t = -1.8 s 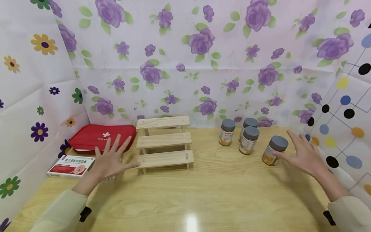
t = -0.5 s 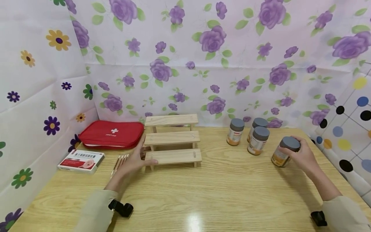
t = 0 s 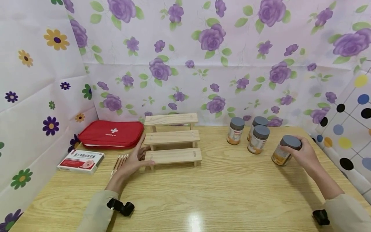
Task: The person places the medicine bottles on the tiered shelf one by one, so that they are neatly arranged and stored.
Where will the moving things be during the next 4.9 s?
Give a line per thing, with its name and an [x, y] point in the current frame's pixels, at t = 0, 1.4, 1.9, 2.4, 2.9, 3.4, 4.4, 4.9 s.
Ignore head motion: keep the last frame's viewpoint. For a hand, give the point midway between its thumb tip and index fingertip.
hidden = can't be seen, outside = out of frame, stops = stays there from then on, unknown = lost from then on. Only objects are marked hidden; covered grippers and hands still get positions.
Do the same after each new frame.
medicine bottle with gray cap: [286, 150] [266, 137] [225, 122] [195, 108] [169, 103] [158, 106] [155, 108] [155, 108]
right hand: [282, 139] [262, 126] [222, 112] [191, 99] [165, 93] [153, 97] [155, 97] [173, 102]

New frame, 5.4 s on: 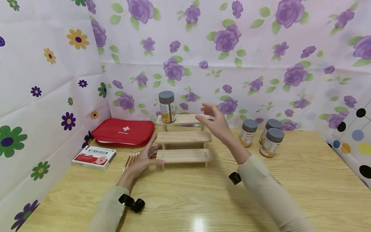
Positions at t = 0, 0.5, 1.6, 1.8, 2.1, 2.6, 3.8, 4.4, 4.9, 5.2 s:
medicine bottle with gray cap: [271, 143] [271, 143] [271, 143] [271, 143] [271, 141] [271, 141] [272, 141] [268, 134] [260, 128] [252, 123]
right hand: [197, 110] [221, 120] [276, 121] [275, 125] [272, 128] [271, 130] [272, 128] [267, 122] [260, 115] [251, 110]

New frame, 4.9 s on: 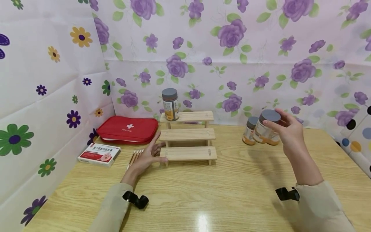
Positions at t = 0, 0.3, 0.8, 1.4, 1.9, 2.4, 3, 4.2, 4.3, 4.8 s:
medicine bottle with gray cap: [265, 127] [257, 121] [234, 111] [206, 104] [202, 104] stops
right hand: [265, 113] [256, 107] [231, 97] [202, 92] [199, 92] [199, 92] [205, 95] [252, 107] [255, 107] [262, 108]

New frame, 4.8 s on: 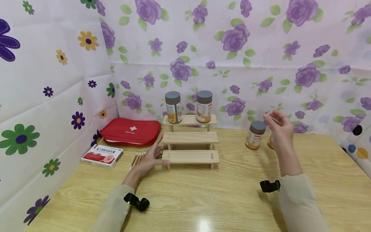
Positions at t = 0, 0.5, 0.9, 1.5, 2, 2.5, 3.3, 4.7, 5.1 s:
medicine bottle with gray cap: [255, 135] [255, 135] [255, 135] [256, 135] [256, 135] [256, 135] [254, 131] [227, 121] [210, 121]
right hand: [265, 112] [260, 117] [256, 120] [254, 124] unknown

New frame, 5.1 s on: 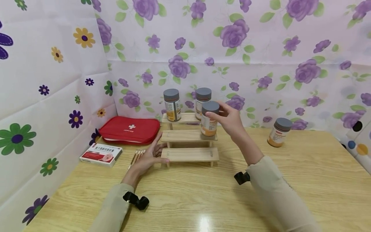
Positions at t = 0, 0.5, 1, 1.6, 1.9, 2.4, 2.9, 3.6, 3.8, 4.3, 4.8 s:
medicine bottle with gray cap: [209, 119] [190, 120] [179, 123] [175, 124] stops
right hand: [208, 107] [188, 108] [176, 111] [174, 112] [175, 113] [181, 117] [196, 119] [213, 120] [221, 117] [245, 110] [271, 109]

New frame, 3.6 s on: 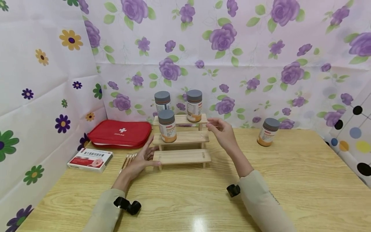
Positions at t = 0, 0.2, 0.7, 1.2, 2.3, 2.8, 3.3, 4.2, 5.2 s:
medicine bottle with gray cap: [268, 132] [268, 132] [268, 132] [268, 132] [268, 132] [269, 133] [268, 132] [243, 124] [209, 124]
right hand: [205, 122] [212, 118] [235, 111] [259, 109] [271, 121] [269, 122] [269, 122] [245, 113] [210, 114]

